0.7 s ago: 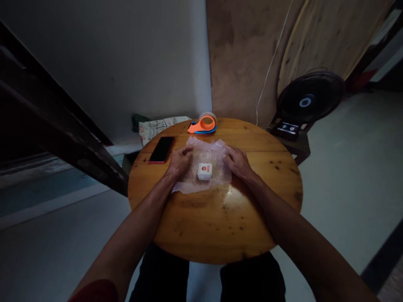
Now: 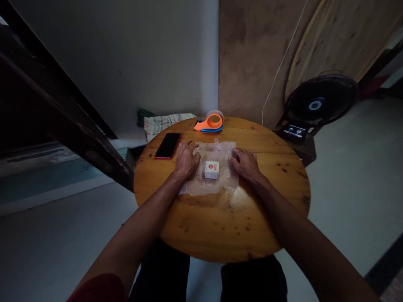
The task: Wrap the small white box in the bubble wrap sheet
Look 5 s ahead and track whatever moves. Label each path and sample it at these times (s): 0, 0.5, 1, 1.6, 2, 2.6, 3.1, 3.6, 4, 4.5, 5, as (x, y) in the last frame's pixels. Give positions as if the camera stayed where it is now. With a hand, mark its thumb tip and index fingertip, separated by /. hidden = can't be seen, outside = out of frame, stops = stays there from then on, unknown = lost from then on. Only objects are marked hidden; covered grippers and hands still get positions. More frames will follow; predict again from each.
small white box with red print: (212, 169) (212, 169) (212, 170) (232, 152) (265, 166) stops
left hand: (196, 153)/(198, 146) (212, 157)/(212, 143) (211, 149)/(216, 147) (216, 158)/(218, 148) (218, 182)/(225, 161) (218, 183)/(225, 169) (212, 165)/(208, 154) (211, 165)/(209, 151) (209, 165)/(209, 154) (207, 162)/(204, 153) (206, 163)/(203, 151)
right hand: (231, 158)/(231, 153) (231, 159)/(229, 149) (217, 172)/(216, 159) (236, 151)/(235, 148) (265, 164)/(270, 157) (222, 155)/(221, 151) (224, 161)/(224, 155) (225, 161)/(226, 154) stops

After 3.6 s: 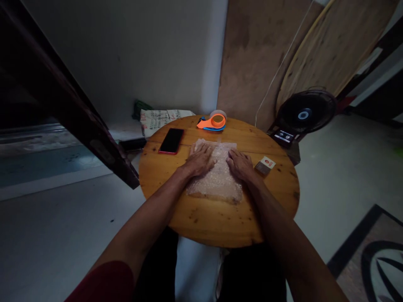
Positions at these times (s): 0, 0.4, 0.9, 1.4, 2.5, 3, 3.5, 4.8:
left hand: (216, 161)/(214, 148) (214, 161)/(212, 152) (212, 158)/(208, 150) (211, 160)/(207, 148) (211, 157)/(203, 145) (211, 158)/(202, 145) (221, 173)/(221, 160) (221, 183)/(222, 160)

